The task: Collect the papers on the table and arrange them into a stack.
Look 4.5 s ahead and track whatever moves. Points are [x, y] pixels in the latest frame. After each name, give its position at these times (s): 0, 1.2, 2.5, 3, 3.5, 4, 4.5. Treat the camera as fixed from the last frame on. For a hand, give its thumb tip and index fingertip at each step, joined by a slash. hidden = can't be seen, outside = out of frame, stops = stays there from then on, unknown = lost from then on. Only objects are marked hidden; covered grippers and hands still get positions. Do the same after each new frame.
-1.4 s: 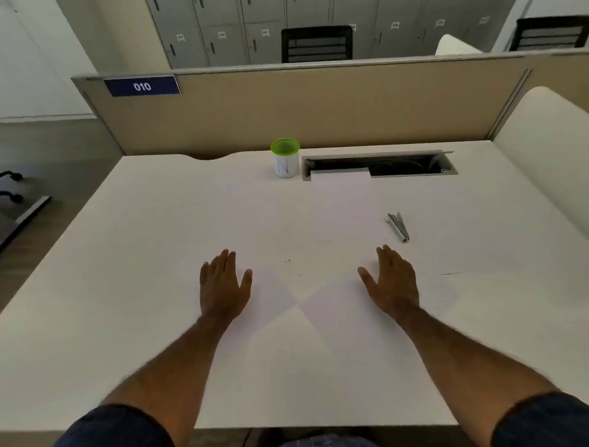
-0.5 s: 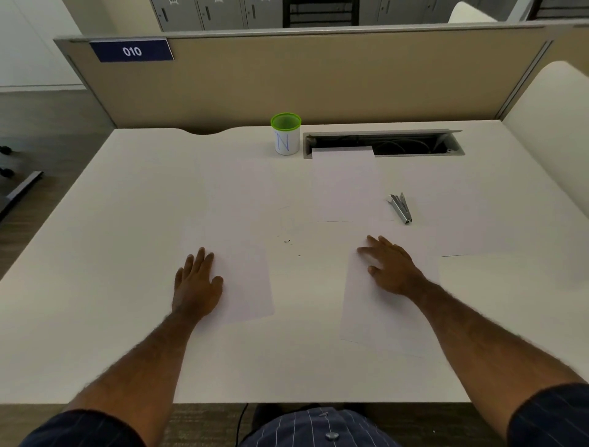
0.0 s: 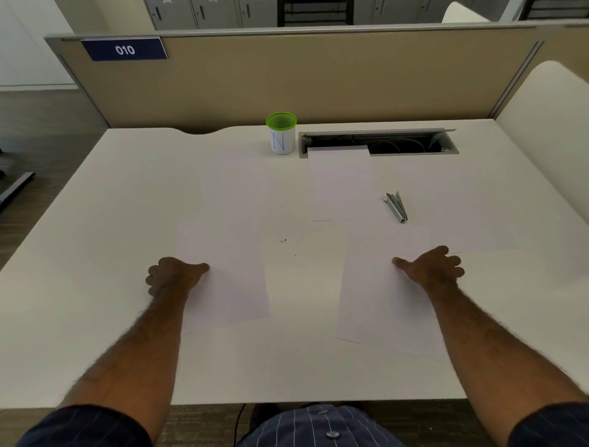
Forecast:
white paper sheet: [224, 267] [230, 220] hidden hidden hidden hidden hidden
white paper sheet: [388, 286] [358, 193] [296, 206] [302, 200] [312, 204] [319, 200] [347, 194]
white paper sheet: [235, 186] [235, 186] [235, 186] [235, 186] [237, 184] [217, 143] [279, 177]
left hand: [209, 269]/[171, 274] [192, 223]/[193, 208] [253, 203]/[255, 204] [235, 201]/[204, 198] [215, 202]/[208, 199] [178, 162]/[173, 158] [235, 196]/[238, 191]
right hand: [395, 261]/[443, 259] [362, 175]/[369, 157] [322, 188]/[321, 183] [327, 182]/[329, 178] [337, 188]/[338, 181] [348, 184]/[349, 178] [343, 173]/[344, 166]

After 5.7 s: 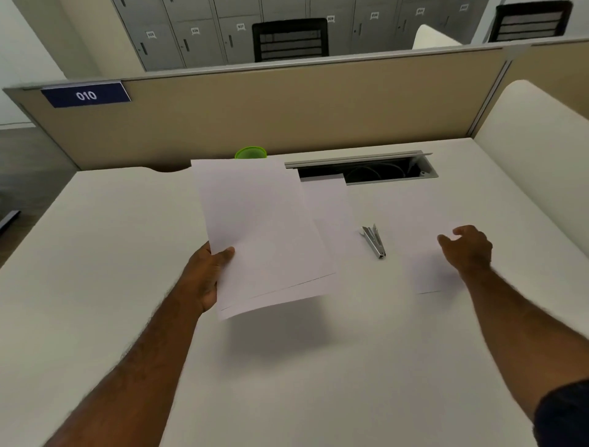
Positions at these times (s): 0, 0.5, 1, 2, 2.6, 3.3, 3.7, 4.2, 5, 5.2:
white paper sheet: [428, 235] [434, 244] [429, 242] [269, 244] [244, 245] [214, 241] [220, 251] [219, 267] [232, 291] [241, 292]
white paper sheet: [331, 214] [331, 214] [331, 214] [331, 214] [331, 214] [316, 218] [315, 223] [320, 245] [324, 223] [291, 190]
left hand: [234, 250]/[233, 239] [244, 250]/[242, 238] [235, 258]/[234, 246] [211, 251]/[228, 247] [206, 262]/[204, 248] [182, 259]/[179, 244] [183, 267]/[181, 254] [178, 286]/[175, 270] [191, 307]/[190, 291] [202, 308]/[202, 290]
right hand: [440, 239]/[455, 236] [458, 268]/[506, 264] [473, 245]/[476, 243] [318, 264]/[317, 254] [327, 247]/[341, 247] [330, 244]/[364, 227] [346, 238]/[357, 236] [363, 252]/[369, 255] [337, 237]/[353, 254] [312, 205]/[320, 216]

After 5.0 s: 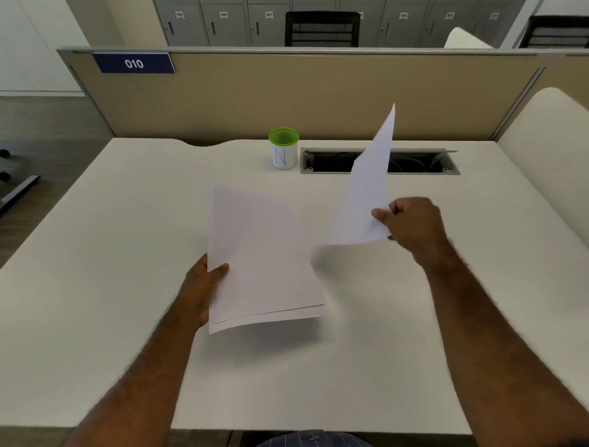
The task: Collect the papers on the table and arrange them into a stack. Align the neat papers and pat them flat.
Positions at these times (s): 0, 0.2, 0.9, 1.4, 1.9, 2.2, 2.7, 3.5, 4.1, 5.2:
white paper sheet: [363, 195] [346, 157] [285, 234] [284, 268] [283, 253] [284, 228] [294, 217] [293, 221] [299, 228] [293, 249]
left hand: [227, 265]/[226, 251] [238, 267]/[237, 251] [236, 236]/[247, 232] [248, 270]/[246, 270] [246, 272]/[247, 260] [248, 236]/[246, 224] [260, 236]/[257, 218] [258, 230]/[254, 207] [264, 200]/[267, 195] [231, 251]/[231, 236]
right hand: [373, 210]/[387, 226] [363, 171]/[370, 182] [331, 256]/[332, 245] [323, 289]/[319, 281] [330, 264]/[326, 266] [337, 246]/[330, 232] [335, 231]/[334, 214] [332, 223]/[335, 207] [332, 180]/[339, 126] [352, 253]/[348, 236]

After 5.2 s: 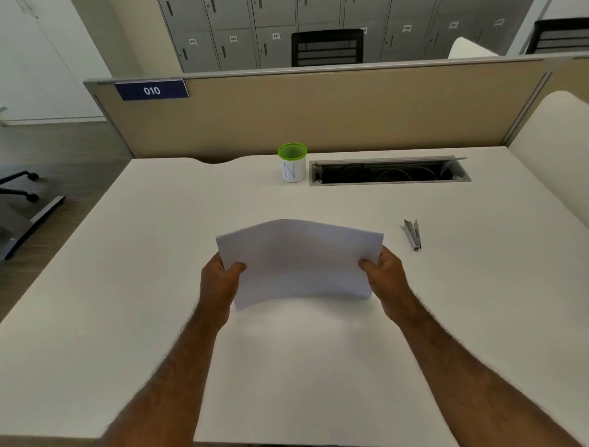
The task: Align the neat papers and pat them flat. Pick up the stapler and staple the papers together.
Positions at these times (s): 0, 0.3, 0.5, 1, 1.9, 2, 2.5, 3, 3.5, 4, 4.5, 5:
white paper sheet: [302, 261] [302, 265] [302, 261] [303, 256] [292, 275] [295, 268] [297, 267] [296, 286] [304, 283] [304, 284] [307, 288] [308, 289]
silver stapler: [412, 235] [412, 235] [412, 235] [412, 235] [412, 235] [412, 235] [412, 235] [410, 225] [355, 175] [303, 195] [291, 201] [292, 203]
left hand: [243, 264]/[243, 249] [243, 269]/[241, 255] [245, 270]/[242, 254] [245, 268]/[243, 254] [299, 221]/[286, 188] [296, 219]/[291, 200] [269, 226]/[271, 220] [268, 251]/[269, 245] [274, 243]/[272, 238] [278, 240]/[275, 235] [282, 240]/[276, 237] [283, 240]/[278, 237]
right hand: [362, 263]/[357, 247] [365, 263]/[360, 248] [362, 264]/[357, 248] [364, 261]/[361, 245] [339, 218]/[330, 215] [340, 215]/[331, 213] [408, 214]/[423, 221] [403, 225]/[420, 230] [344, 159]/[343, 173] [294, 208]/[292, 199] [283, 213]/[279, 206] [284, 215]/[279, 206]

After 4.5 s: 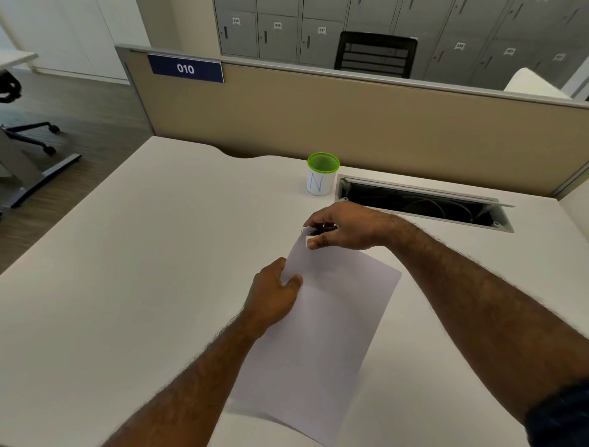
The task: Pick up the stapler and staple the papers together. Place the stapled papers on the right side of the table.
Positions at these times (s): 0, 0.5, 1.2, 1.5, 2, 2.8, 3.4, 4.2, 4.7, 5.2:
white paper sheet: [318, 330] [319, 332] [319, 336] [317, 330] [312, 323] [308, 314] [334, 280] [332, 299] [344, 294] [337, 294]
silver stapler: [319, 230] [320, 232] [321, 234] [330, 216] [425, 237] [421, 265] stops
left hand: [299, 270]/[292, 262] [300, 269]/[294, 262] [302, 273]/[296, 265] [297, 273]/[294, 267] [285, 271]/[285, 264] [281, 267]/[280, 259] [295, 251]/[293, 243] [319, 260]/[320, 239] [304, 264]/[271, 226] [282, 264]/[274, 242]
right hand: [307, 242]/[303, 230] [308, 243]/[303, 230] [309, 243]/[305, 231] [314, 225]/[316, 219] [414, 239]/[426, 238] [407, 243]/[423, 243] [379, 275]/[378, 263] [373, 262]/[395, 235] [399, 260]/[386, 244] [394, 260]/[381, 246]

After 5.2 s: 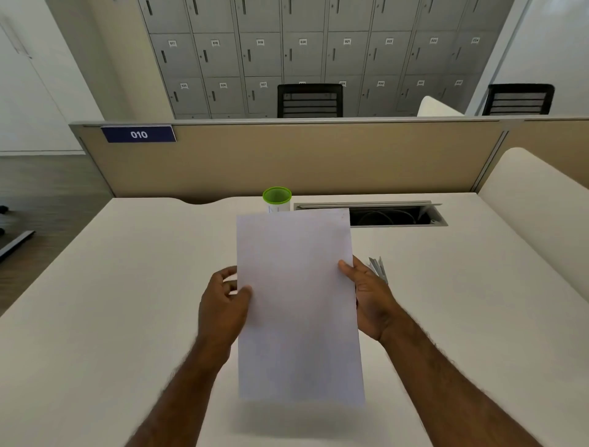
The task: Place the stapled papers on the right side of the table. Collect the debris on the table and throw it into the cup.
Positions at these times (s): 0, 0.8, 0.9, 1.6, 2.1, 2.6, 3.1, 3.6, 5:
white paper sheet: [298, 302] [303, 285] [300, 283] [406, 237] [469, 222] [498, 240] [498, 242] [492, 239] [492, 239]
left hand: [247, 287]/[237, 269] [278, 284]/[282, 261] [273, 284]/[278, 264] [373, 239]/[371, 221] [434, 224]/[431, 222] [464, 241]/[456, 230] [472, 245]/[456, 235] [463, 250]/[456, 239] [250, 352]/[224, 322]
right hand: [339, 263]/[327, 253] [327, 263]/[335, 244] [339, 274]/[354, 262] [442, 264]/[449, 254] [500, 250]/[510, 245] [524, 263]/[534, 266] [530, 265]/[553, 275] [515, 258]/[540, 262] [292, 362]/[314, 321]

